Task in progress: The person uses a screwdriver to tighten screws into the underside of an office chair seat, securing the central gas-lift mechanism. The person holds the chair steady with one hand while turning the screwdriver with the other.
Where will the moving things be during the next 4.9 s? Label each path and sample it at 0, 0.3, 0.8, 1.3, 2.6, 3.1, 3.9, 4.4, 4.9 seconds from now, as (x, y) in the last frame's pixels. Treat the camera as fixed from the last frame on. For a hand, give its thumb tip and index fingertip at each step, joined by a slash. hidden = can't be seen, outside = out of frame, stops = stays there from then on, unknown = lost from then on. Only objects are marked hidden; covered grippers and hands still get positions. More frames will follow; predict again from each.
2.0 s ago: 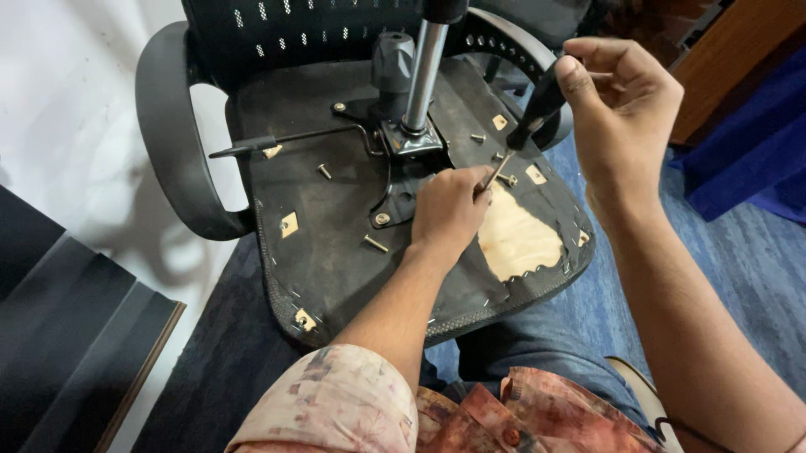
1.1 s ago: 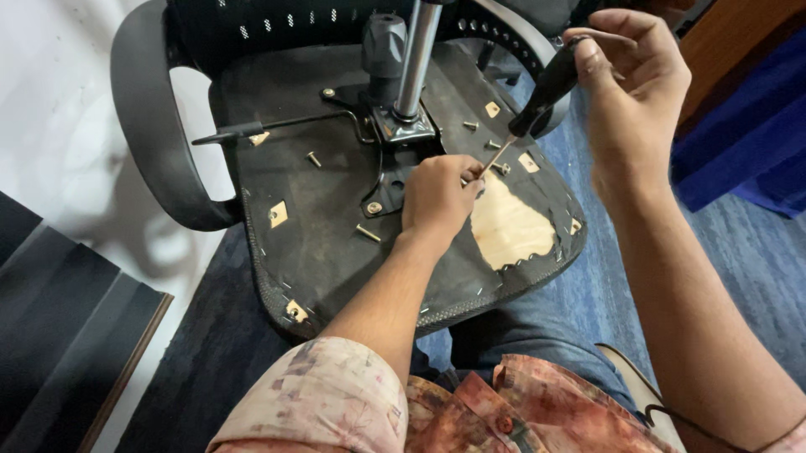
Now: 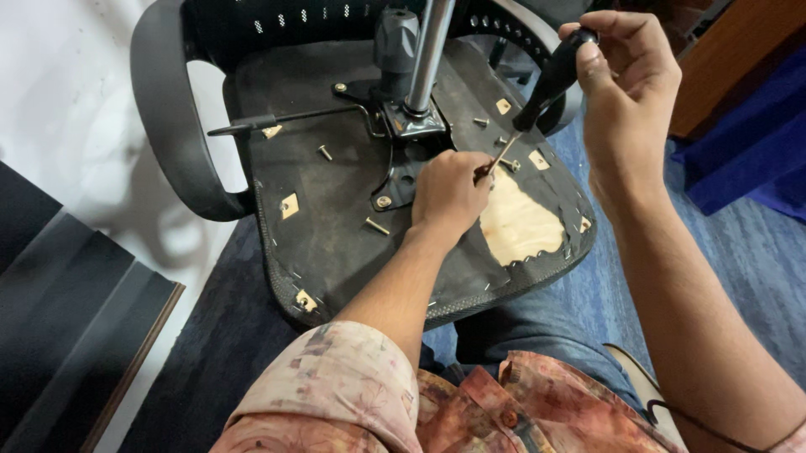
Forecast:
right hand: (584, 42)/(588, 26) (571, 36)/(581, 30) (590, 40)/(592, 30) (590, 34)/(592, 15) (556, 51)/(593, 40) (568, 36)/(604, 36) (561, 46)/(593, 44) (562, 44)/(594, 51) (563, 36)/(575, 44)

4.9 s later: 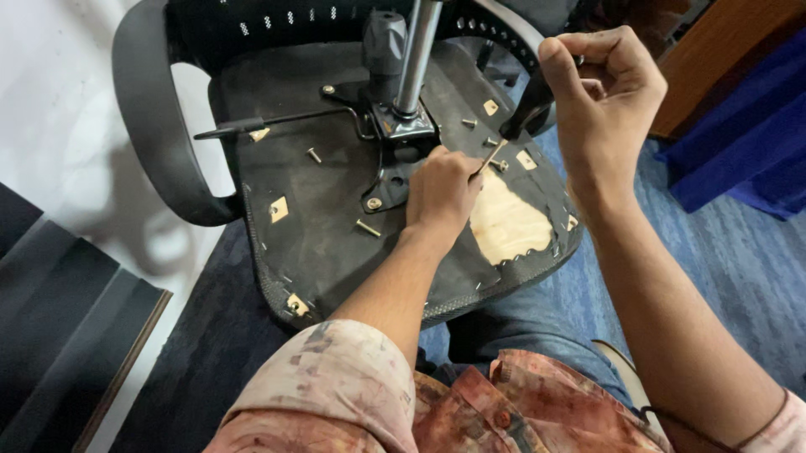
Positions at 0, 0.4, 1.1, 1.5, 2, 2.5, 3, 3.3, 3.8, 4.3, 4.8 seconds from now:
right hand: (548, 40)/(560, 47) (549, 49)/(586, 44) (542, 44)/(584, 47) (558, 44)/(580, 45) (553, 45)/(581, 48) (559, 47)/(594, 52) (553, 52)/(580, 38) (553, 51)/(594, 52) (559, 61)/(596, 54) (553, 59)/(575, 35) (546, 60)/(573, 58)

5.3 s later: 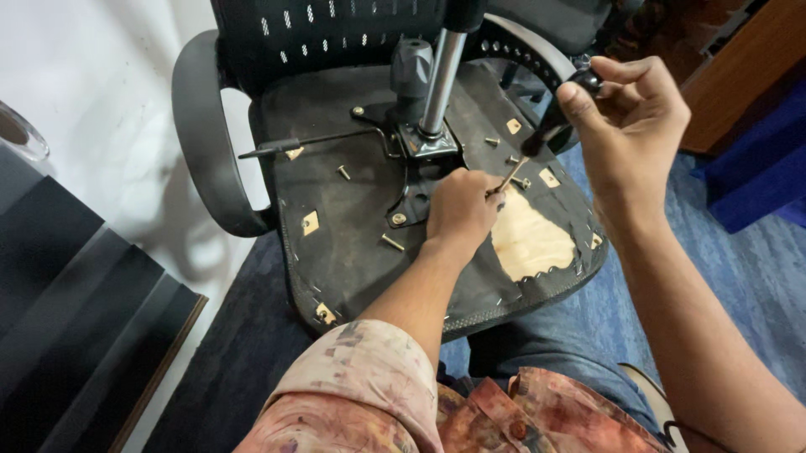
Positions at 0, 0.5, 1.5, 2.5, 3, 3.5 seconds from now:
right hand: (562, 83)/(591, 67) (565, 76)/(584, 70) (567, 71)/(571, 54) (583, 79)/(586, 65) (580, 71)/(583, 61) (565, 74)/(580, 65)

